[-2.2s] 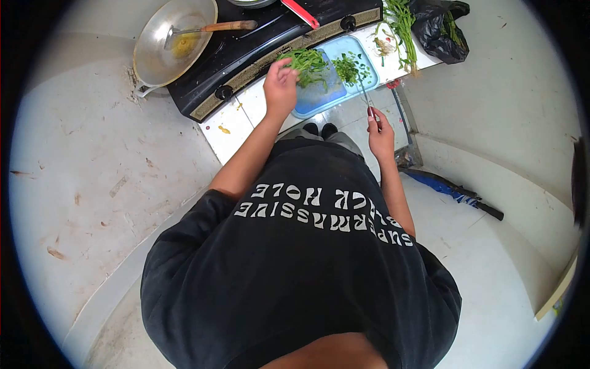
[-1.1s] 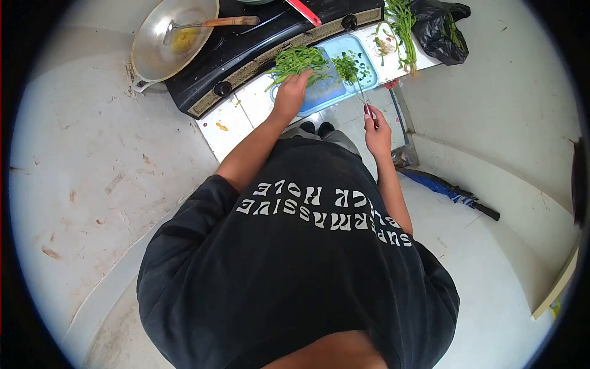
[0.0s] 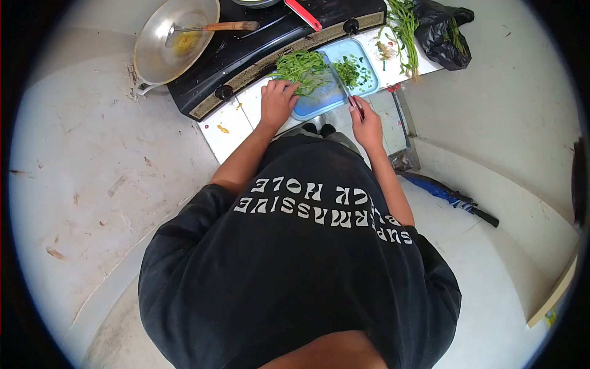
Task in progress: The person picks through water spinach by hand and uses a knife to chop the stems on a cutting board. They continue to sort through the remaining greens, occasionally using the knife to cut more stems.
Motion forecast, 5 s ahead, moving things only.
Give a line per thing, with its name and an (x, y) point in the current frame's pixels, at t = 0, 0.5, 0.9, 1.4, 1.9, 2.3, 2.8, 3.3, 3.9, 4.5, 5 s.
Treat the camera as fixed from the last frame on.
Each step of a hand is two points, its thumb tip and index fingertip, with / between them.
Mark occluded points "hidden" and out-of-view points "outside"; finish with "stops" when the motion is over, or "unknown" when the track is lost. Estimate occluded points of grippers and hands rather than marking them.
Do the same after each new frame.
red-handled kitchen knife: (345, 89) (353, 70) (356, 70) (380, 58) (380, 58) (380, 58) (380, 58) (380, 58) (380, 58) (380, 58) (382, 73)
small bunch of water spinach stems: hidden hidden hidden (315, 88) (341, 70) (351, 64) (345, 56) (333, 57) (326, 57) (321, 81) (328, 85)
left hand: (298, 98)/(297, 88) (295, 101)/(294, 98) (295, 96)/(295, 93) (308, 94)/(303, 90) (337, 77)/(332, 74) (347, 69)/(341, 65) (343, 62)/(340, 57) (332, 60)/(330, 53) (327, 65)/(320, 56) (317, 86)/(313, 86) (326, 91)/(328, 84)
right hand: (352, 109)/(355, 99) (360, 87)/(361, 75) (349, 86)/(350, 69) (325, 92)/(323, 85) (351, 72)/(347, 69) (356, 70)/(353, 66) (354, 61)/(346, 58) (353, 69)/(336, 58) (350, 70)/(332, 61) (379, 80)/(374, 72) (366, 97)/(373, 82)

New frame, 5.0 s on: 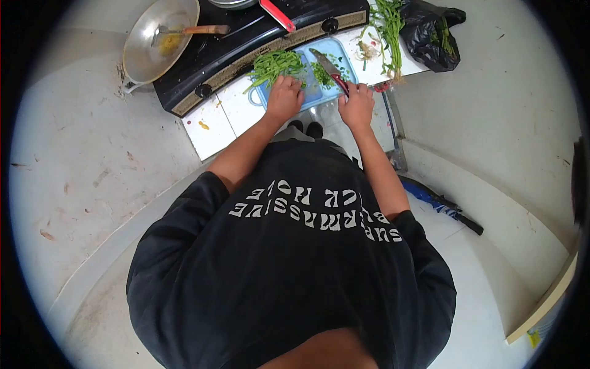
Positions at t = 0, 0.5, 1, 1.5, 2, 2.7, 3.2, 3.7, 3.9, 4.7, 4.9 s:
red-handled kitchen knife: (334, 74) (333, 75) (304, 100) (295, 101) (291, 95) (281, 88) (279, 88) (276, 89) stops
right hand: (342, 96)/(349, 82) (350, 97)/(359, 90) (330, 112)/(335, 117) (324, 112)/(331, 118) (324, 109)/(330, 113) (318, 110)/(325, 116) (320, 112)/(326, 117) (318, 112)/(325, 117) (318, 113)/(324, 119) stops

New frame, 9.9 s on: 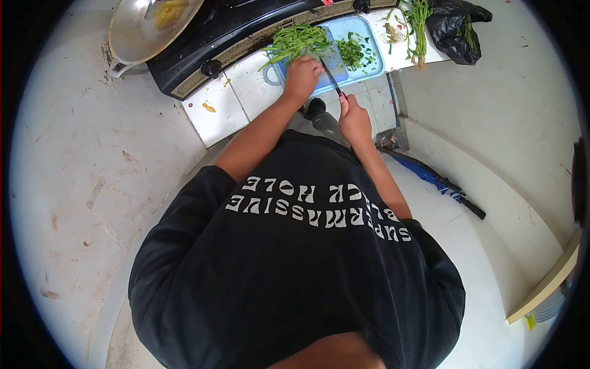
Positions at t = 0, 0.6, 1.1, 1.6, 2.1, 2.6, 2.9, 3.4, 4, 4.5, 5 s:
red-handled kitchen knife: (332, 79) (331, 78) (344, 72) (332, 83) (332, 85) (333, 83) (328, 85) (330, 88) (322, 85) (327, 84) (322, 89)
small bunch of water spinach stems: (324, 66) (324, 65) (323, 66) (321, 68) (321, 68) (320, 67) (317, 69) (317, 69) (312, 69) hidden hidden
left hand: (323, 71)/(320, 69) (323, 72)/(322, 68) (322, 71)/(319, 69) (320, 72)/(318, 71) (319, 71)/(318, 69) (318, 72)/(317, 68) (315, 74)/(314, 71) (314, 73)/(312, 70) (311, 75)/(304, 73) (310, 77)/(294, 79) (308, 79)/(293, 78)

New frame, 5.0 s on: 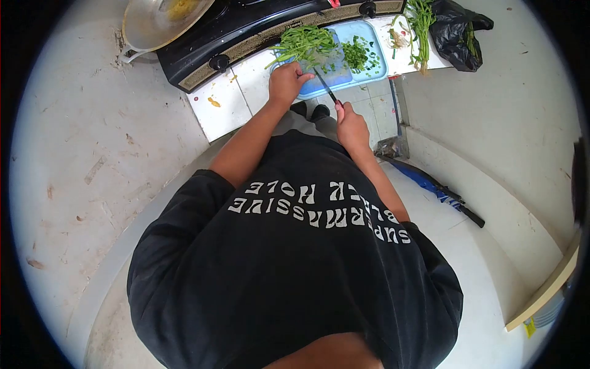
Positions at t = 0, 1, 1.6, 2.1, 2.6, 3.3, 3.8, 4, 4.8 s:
red-handled kitchen knife: (326, 88) (339, 85) (347, 79) (372, 67) (368, 48) stops
few water spinach stalks: hidden hidden hidden hidden hidden (315, 51) (312, 40) (314, 39) (322, 32)
left hand: (313, 78)/(298, 77) (308, 81)/(297, 76) (307, 82)/(299, 76) (304, 61)/(299, 48) (296, 57)/(294, 51) (310, 56)/(307, 51) (297, 57)/(291, 46) (299, 55)/(293, 45) (312, 33)/(312, 34)
right hand: (337, 106)/(343, 113) (348, 104)/(353, 112) (354, 97)/(357, 104) (377, 83)/(379, 90) (379, 66)/(383, 59) (326, 56)/(321, 46) (331, 34)/(329, 30) (335, 35)/(332, 32) (335, 37)/(333, 34)

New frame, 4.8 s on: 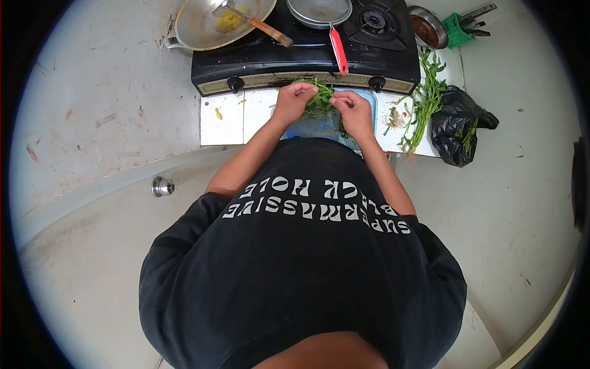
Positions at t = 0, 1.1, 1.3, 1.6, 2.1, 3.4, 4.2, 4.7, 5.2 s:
few water spinach stalks: (324, 92) (323, 98) (303, 103) (288, 106) (290, 102) (293, 101) (295, 103) (294, 102) (290, 102)
left hand: (315, 90)/(316, 91) (316, 93)/(319, 94) (288, 95)/(292, 98) (275, 106)/(279, 110) (282, 102)/(285, 105) (292, 96)/(295, 99) (287, 97)/(288, 97) (284, 104)/(283, 101) (281, 100)/(282, 96)
right hand: (332, 100)/(333, 97) (329, 108)/(328, 108) (335, 115)/(336, 114) (320, 103)/(321, 99) (317, 105)/(319, 101) (294, 104)/(298, 101) (303, 112)/(307, 108) (319, 107)/(321, 102) (309, 115)/(310, 112)

